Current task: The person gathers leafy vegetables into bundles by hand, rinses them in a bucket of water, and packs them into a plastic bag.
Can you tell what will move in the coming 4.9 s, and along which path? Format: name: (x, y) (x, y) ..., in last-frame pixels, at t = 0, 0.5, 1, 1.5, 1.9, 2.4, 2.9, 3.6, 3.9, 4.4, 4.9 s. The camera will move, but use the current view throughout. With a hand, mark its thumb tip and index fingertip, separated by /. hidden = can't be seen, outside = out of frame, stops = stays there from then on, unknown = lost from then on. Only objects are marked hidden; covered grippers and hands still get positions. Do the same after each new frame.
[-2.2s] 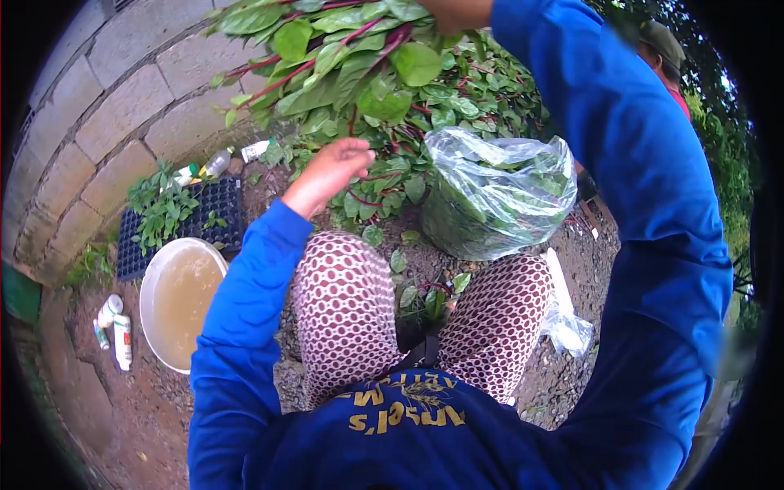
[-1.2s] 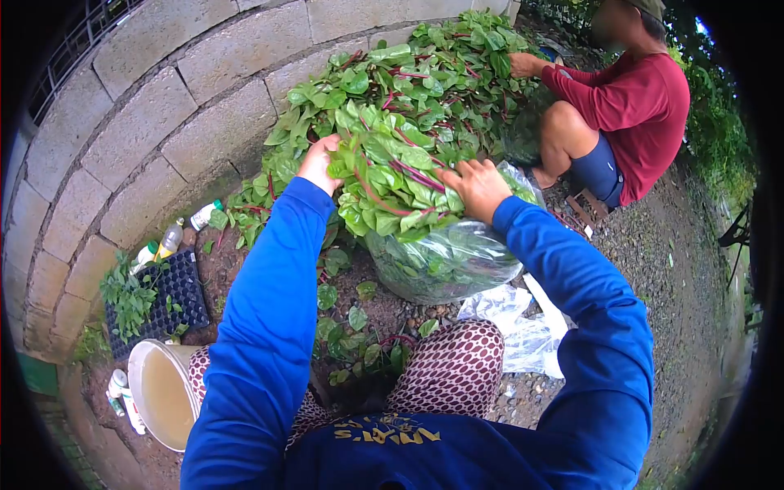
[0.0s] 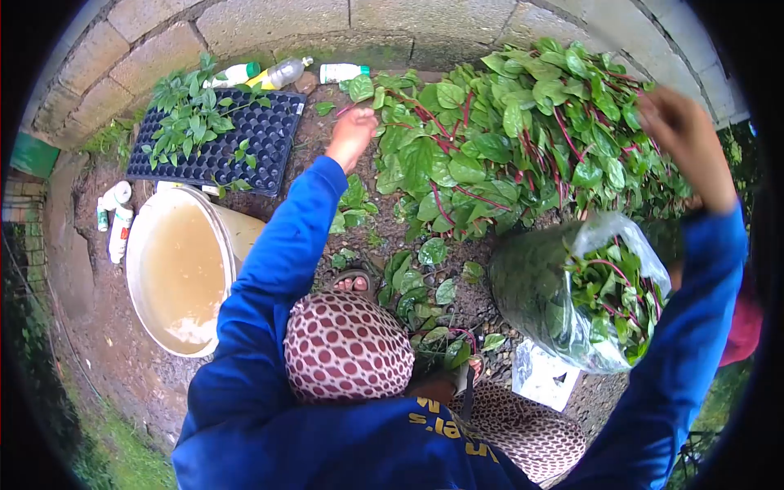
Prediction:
bundle of red-stemmed leafy greens: (352, 93) (353, 91) (351, 109) (376, 165) (354, 176) (360, 166) (355, 177) (356, 186) (357, 186) (344, 189) (351, 191)
left hand: (377, 117)/(374, 113) (342, 113)/(340, 101) (351, 140)/(354, 145) (381, 197)/(392, 197) (372, 200)/(375, 202) (380, 187)/(390, 190) (372, 193)/(383, 200) (378, 218)/(377, 220) (374, 216)/(379, 217) (364, 214)/(362, 229) (378, 215)/(383, 216)
right hand: (643, 117)/(644, 111) (459, 121)/(474, 123) (450, 142)/(457, 142) (402, 178)/(412, 184) (449, 132)/(460, 142) (382, 206)/(392, 208) (410, 161)/(416, 163) (384, 171)/(382, 181) (382, 164)/(396, 173) (390, 162)/(397, 160) (396, 173)/(409, 161)

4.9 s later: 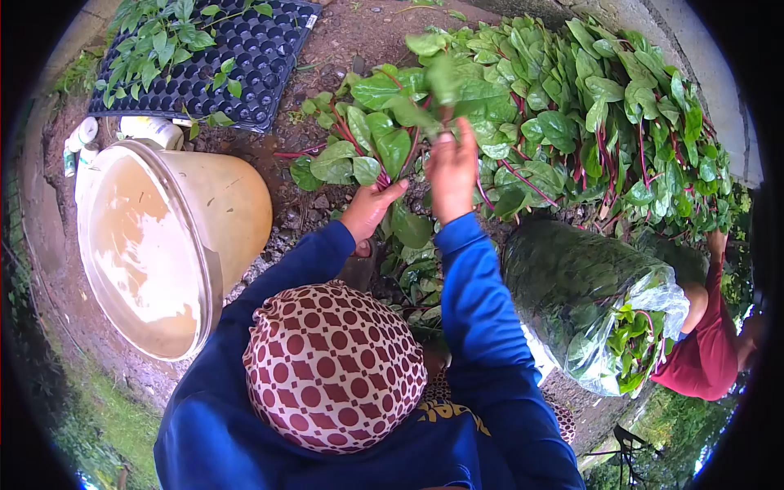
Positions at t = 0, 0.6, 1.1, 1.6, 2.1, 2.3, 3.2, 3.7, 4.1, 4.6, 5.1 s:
bundle of red-stemmed leafy greens: (374, 145) (374, 132) (365, 137) (340, 139) (308, 131) (268, 114) (336, 141) (350, 148) (361, 143) (343, 151) (350, 160)
left hand: (405, 181)/(408, 180) (409, 178)/(413, 172) (385, 178)/(392, 174) (362, 181)/(372, 172) (317, 152)/(323, 143) (286, 139)/(292, 136) (342, 199)/(362, 196) (359, 193)/(368, 193) (376, 195)/(380, 190) (374, 195)/(387, 198) (378, 200)/(389, 203)
right hand: (442, 134)/(458, 118) (415, 144)/(431, 114) (481, 92)/(471, 83) (371, 149)/(369, 136) (346, 180)/(339, 167) (363, 156)/(358, 142) (376, 150)/(362, 141) (491, 198)/(516, 144) (475, 190)/(499, 157) (369, 230)/(370, 204) (407, 187)/(417, 182)

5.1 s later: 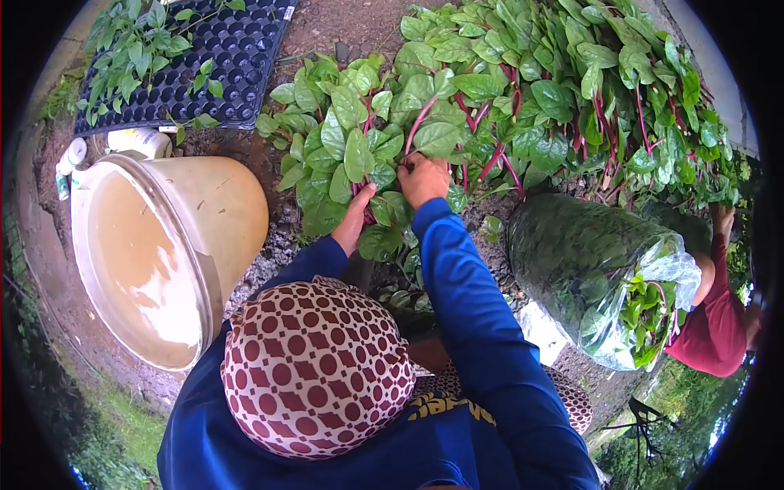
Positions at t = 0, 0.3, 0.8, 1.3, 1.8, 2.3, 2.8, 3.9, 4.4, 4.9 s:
bundle of red-stemmed leafy greens: (341, 147) (338, 139) (337, 142) (338, 139) (347, 135) (352, 140) (355, 135) (350, 131) (349, 134) (359, 129)
left hand: (373, 185)/(385, 187) (369, 179)/(386, 177) (369, 172)/(386, 177) (373, 167)/(388, 172) (380, 166)/(395, 166) (381, 175)/(395, 180) (382, 170)/(393, 170) (378, 172)/(388, 172) (388, 165)/(388, 166) (376, 160)/(395, 161)
right hand: (402, 169)/(412, 164) (370, 196)/(373, 185) (474, 120)/(493, 124) (473, 117)/(483, 112) (388, 188)/(392, 180) (471, 176)/(476, 163) (445, 171)/(457, 156) (393, 207)/(394, 190) (437, 163)/(450, 153) (390, 179)/(418, 147)

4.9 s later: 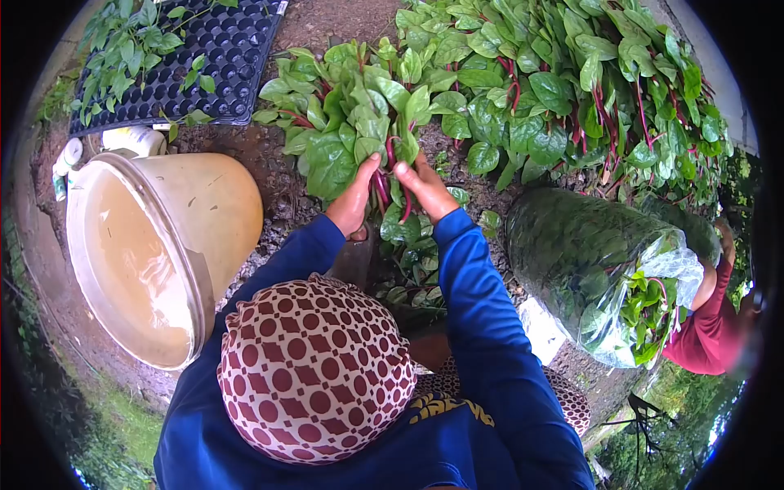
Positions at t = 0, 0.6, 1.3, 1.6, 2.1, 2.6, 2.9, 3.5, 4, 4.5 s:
bundle of red-stemmed leafy greens: (353, 122) (358, 117) (348, 119) (351, 121) (363, 122) (366, 121) (381, 118) (419, 87) (309, 51) hidden
left hand: (370, 154)/(390, 155) (373, 160)/(389, 163) (359, 159)/(378, 158) (355, 165)/(374, 162) (361, 195)/(366, 187) (382, 217)/(374, 208) (385, 227)/(378, 204) (404, 215)/(402, 196) (346, 308)/(338, 267) (204, 442)/(110, 382)
right hand: (385, 173)/(414, 140) (376, 186)/(396, 146) (362, 200)/(402, 146) (367, 197)/(408, 146) (390, 189)/(395, 162) (383, 191)/(379, 179) (391, 188)/(384, 179) (430, 178)/(426, 148) (442, 170)/(377, 141) unknown

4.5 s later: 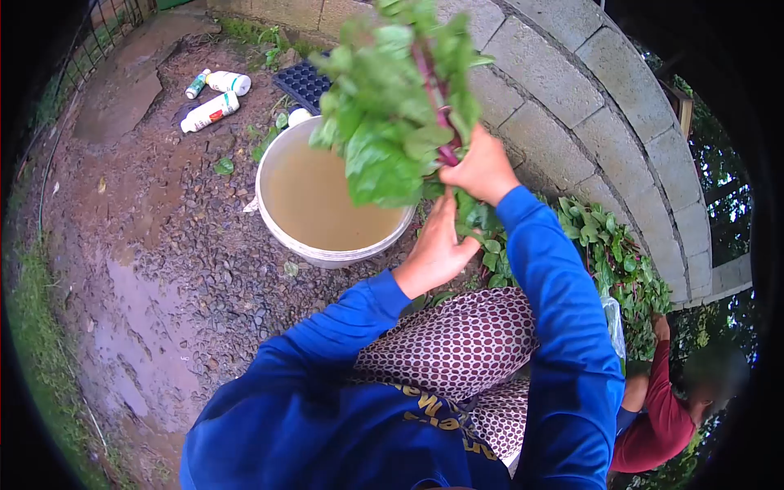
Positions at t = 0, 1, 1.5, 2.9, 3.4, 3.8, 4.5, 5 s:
clear plastic bag of greens: (611, 328) (611, 328) (611, 328) (608, 390) (563, 368) (567, 386) (611, 354) (612, 367)
bundle of red-stemmed leafy greens: (402, 104) (367, 193) (397, 169) (643, 356) (626, 342) (612, 352) (599, 358) (610, 357)
left hand: (472, 233)/(452, 185) (461, 239)/(470, 227) (504, 219)/(513, 208) (615, 305)/(614, 309) (610, 266)/(610, 271) (622, 281)/(622, 291) (642, 290)/(638, 297) (651, 297)/(647, 300)
right hand: (445, 166)/(463, 125) (419, 226)/(408, 180) (449, 201)/(439, 157) (631, 387)/(635, 378) (611, 373)/(620, 359) (585, 394)/(598, 377) (590, 402)/(589, 385) (610, 394)/(610, 379)

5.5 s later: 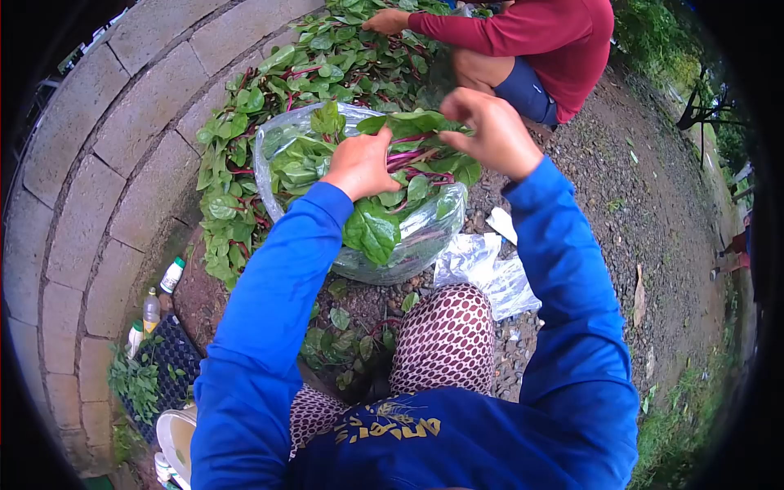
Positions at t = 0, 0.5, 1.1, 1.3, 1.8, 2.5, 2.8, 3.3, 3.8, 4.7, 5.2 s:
clear plastic bag of greens: (368, 202) (366, 218) (369, 221) (369, 217) (372, 216) (368, 218) (362, 219) (365, 228) (370, 215) (394, 213) (387, 200)
bundle of red-stemmed leafy greens: (374, 171) (386, 170) (388, 171) (375, 165) (382, 169) (374, 162) (378, 163) (379, 170) (393, 168) (375, 169) (375, 169)
left hand: (393, 187)/(386, 133) (384, 180)/(384, 139) (386, 181)/(388, 137) (396, 199)/(402, 118) (364, 168)/(399, 117) (374, 204)/(401, 140) (355, 175)/(384, 119) (364, 181)/(395, 129) (367, 184)/(400, 139) (316, 160)/(301, 144) (273, 111)/(286, 118)
right hand: (450, 141)/(447, 113) (431, 238)/(426, 233) (430, 209)/(416, 199) (418, 200)/(413, 192) (431, 237)/(426, 236) (405, 222)/(404, 210) (424, 255)/(422, 250) (421, 224)/(409, 215) (480, 235)/(488, 222) (486, 170)/(491, 156) (504, 93)/(499, 95)

